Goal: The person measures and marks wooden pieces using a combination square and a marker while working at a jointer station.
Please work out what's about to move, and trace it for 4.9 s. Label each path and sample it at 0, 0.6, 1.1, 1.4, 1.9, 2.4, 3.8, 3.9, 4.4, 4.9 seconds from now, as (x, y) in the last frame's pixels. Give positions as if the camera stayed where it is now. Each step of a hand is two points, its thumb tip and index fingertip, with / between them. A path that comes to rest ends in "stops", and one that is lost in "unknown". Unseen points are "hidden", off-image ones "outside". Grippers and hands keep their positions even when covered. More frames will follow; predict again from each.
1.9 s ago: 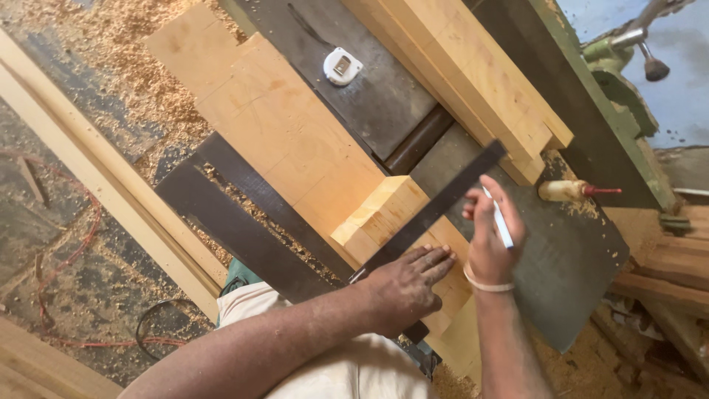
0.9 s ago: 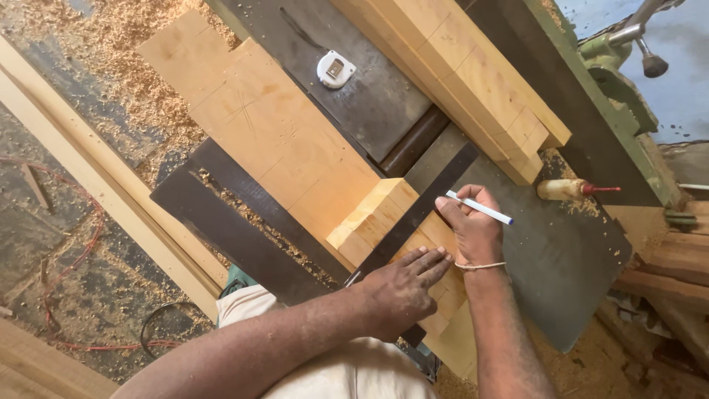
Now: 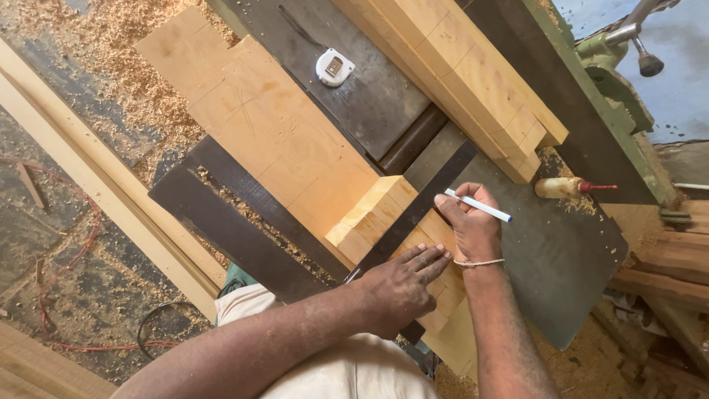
black steel try square: (402, 226) (402, 227) (403, 226) (402, 226) (399, 225) (423, 200) (393, 228) (393, 227) (392, 222) (410, 229)
white marker pen with blue ends: (479, 205) (479, 207) (481, 206) (480, 206) (464, 219) (396, 244) (460, 180) (483, 204) (456, 279) (447, 279)
left hand: (401, 318)/(414, 309) (404, 316)/(409, 314) (400, 321)/(414, 313) (399, 319)/(412, 311) (402, 312)/(422, 302) (397, 313)/(408, 311) (394, 316)/(405, 309) (387, 317)/(404, 308) (378, 329)/(384, 306) (384, 356)/(405, 321)
right hand: (440, 199)/(457, 193) (439, 200)/(456, 194) (440, 199)/(457, 194) (440, 198)/(457, 193) (459, 204)/(449, 196) (377, 258)/(379, 254) (437, 193)/(437, 184) (457, 206)/(455, 192) (411, 326)/(447, 268) (410, 315)/(447, 246)

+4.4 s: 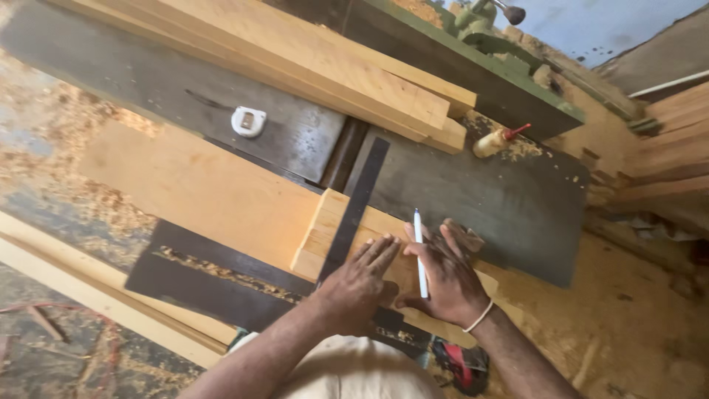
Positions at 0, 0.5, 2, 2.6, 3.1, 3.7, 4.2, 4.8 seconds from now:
black steel try square: (349, 225) (349, 223) (380, 252) (382, 246) (387, 242) (399, 241) stops
white marker pen with blue ends: (420, 254) (415, 258) (408, 261) (436, 277) (389, 333) (394, 338) (398, 337) (400, 339)
left hand: (369, 326)/(367, 303) (367, 346)/(376, 307) (315, 319)/(323, 291) (315, 302)/(380, 268) (322, 286)/(387, 264) (337, 302)/(392, 254) stops
right hand: (393, 312)/(410, 248) (396, 303)/(403, 228) (388, 312)/(398, 252) (412, 283)/(424, 263) (359, 321)/(355, 326) (376, 319)/(364, 321) (376, 318)/(369, 335) (373, 321)/(369, 339)

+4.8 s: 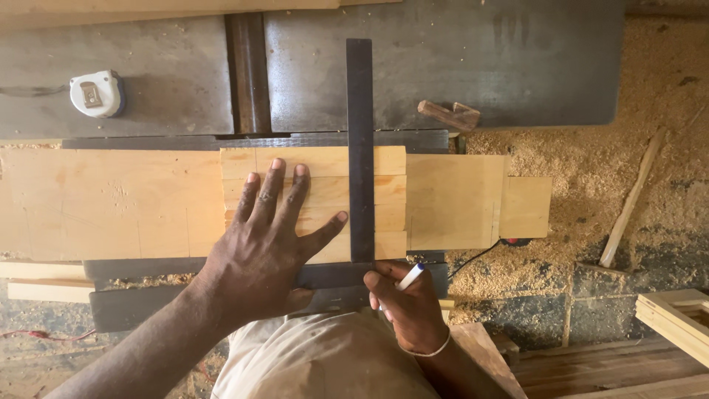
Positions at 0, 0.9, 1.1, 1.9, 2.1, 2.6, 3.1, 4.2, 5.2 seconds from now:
black steel try square: (361, 177) (361, 181) (360, 182) (363, 184) (362, 186) (365, 187) (380, 221) (561, 71) (567, 176)
white marker pen with blue ends: (407, 283) (416, 281) (469, 297) (425, 297) (421, 263) (455, 159) (534, 244) (570, 164) (546, 262)
stack of short wooden boards: (318, 203) (318, 203) (318, 203) (318, 203) (318, 203) (318, 203) (318, 203) (318, 203) (282, 176)
left hand: (308, 290)/(350, 207) (309, 293)/(349, 211) (310, 290)/(347, 213) (324, 293)/(350, 214) (329, 296)/(351, 215) (328, 297)/(348, 219) (326, 313)/(328, 276) outside (267, 228)/(310, 124)
right hand: (368, 277)/(373, 294) (394, 277)/(382, 284) (473, 282)/(438, 275) (408, 289)/(401, 278) (399, 256)/(401, 265) (436, 149)/(432, 144) (517, 241)/(519, 216) (544, 159)/(550, 141) (523, 241)/(524, 232)

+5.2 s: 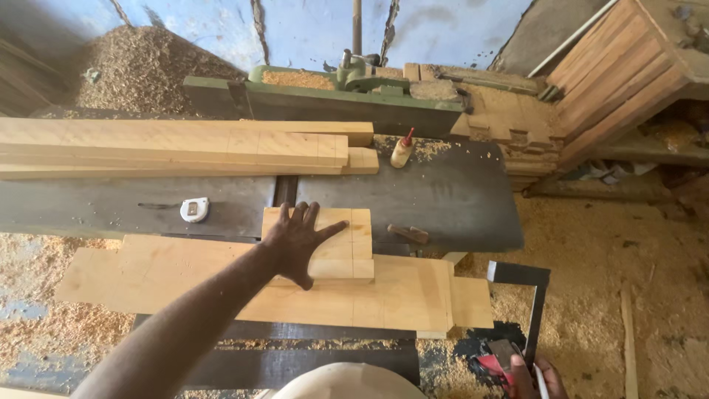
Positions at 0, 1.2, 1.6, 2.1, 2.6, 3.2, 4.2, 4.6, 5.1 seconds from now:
black steel try square: (538, 297) (376, 300) (318, 255) (333, 253) (332, 244) (326, 224) (326, 220) (323, 223) (323, 205)
white marker pen with blue ends: (542, 382) (438, 249) (404, 317) (415, 318) (412, 288) (315, 257) (311, 250) (313, 254) (306, 252)
stack of short wooden boards: (320, 257) (339, 303) stops
short wooden board: (321, 242) (340, 267) stops
left hand: (304, 287)/(346, 220) (369, 347)/(379, 337) (333, 317)/(341, 310) (381, 348)/(380, 313) (373, 331)/(385, 306) (368, 324)/(375, 316) (372, 330)/(378, 313) (368, 328)/(371, 320) (362, 334)/(377, 310)
right hand: (515, 356)/(517, 352) (420, 287)/(414, 260) (390, 347)/(384, 311) (391, 344)/(397, 316) (391, 295)/(390, 283) (300, 284)/(308, 277) (298, 278)/(307, 273) (300, 281)/(308, 276) (297, 254)/(301, 250)

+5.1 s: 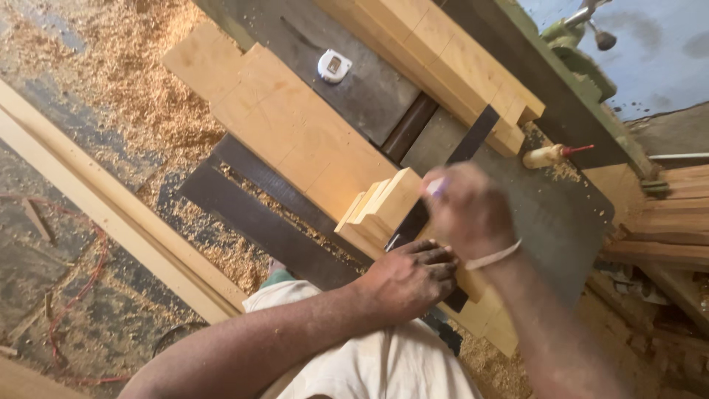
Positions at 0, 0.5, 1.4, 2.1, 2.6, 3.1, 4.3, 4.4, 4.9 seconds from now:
black steel try square: (461, 152) (464, 186) (467, 217) (499, 227) (497, 224) (499, 222) (497, 222) (495, 222) (490, 222)
white marker pen with blue ends: (435, 188) hidden hidden (629, 361) (564, 310) (543, 291) (534, 285) (534, 265) (494, 337)
left hand: (419, 288)/(446, 277) (454, 286)/(460, 247) (392, 265)/(407, 235) (414, 270)/(439, 245) (411, 268)/(438, 243) (415, 269)/(437, 241) (412, 269)/(435, 242) (410, 269)/(433, 241) (406, 270)/(428, 243)
right hand: (427, 184)/(429, 182) (538, 286)/(537, 275) outside (622, 346)/(605, 327) (555, 291)/(543, 283) (531, 273)/(524, 265) (523, 278)/(522, 259) (525, 258)/(526, 241) (477, 336)/(475, 310)

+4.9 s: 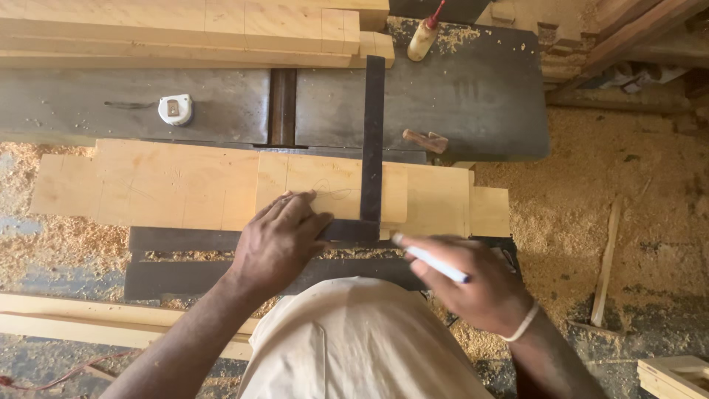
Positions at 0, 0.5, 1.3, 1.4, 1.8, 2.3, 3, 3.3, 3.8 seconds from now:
black steel try square: (372, 160) (479, 124) (582, 157) (577, 155) (500, 210) (315, 191) (333, 163) stops
white marker pen with blue ends: (433, 262) (468, 212) (563, 221) (560, 220) (512, 220) (423, 236) (436, 222) (434, 215) (432, 214)
short wooden board: (332, 188) (332, 188) (327, 171) (303, 178) (345, 198) stops
left hand: (326, 252)/(327, 217) (432, 255)/(419, 201) (325, 224)/(259, 106) (278, 226)/(210, 130) (260, 184)/(239, 163) (334, 257)/(352, 261) (401, 248)/(396, 221) (396, 244)/(397, 217) (397, 239)/(394, 218)
right hand: (416, 271)/(405, 247) (454, 256)/(445, 203) (548, 227)/(542, 210) (543, 229)/(536, 211) (479, 243)/(484, 215) (403, 275)/(397, 239) (407, 251)/(414, 222) (403, 246)/(417, 215) (404, 245)/(416, 210)

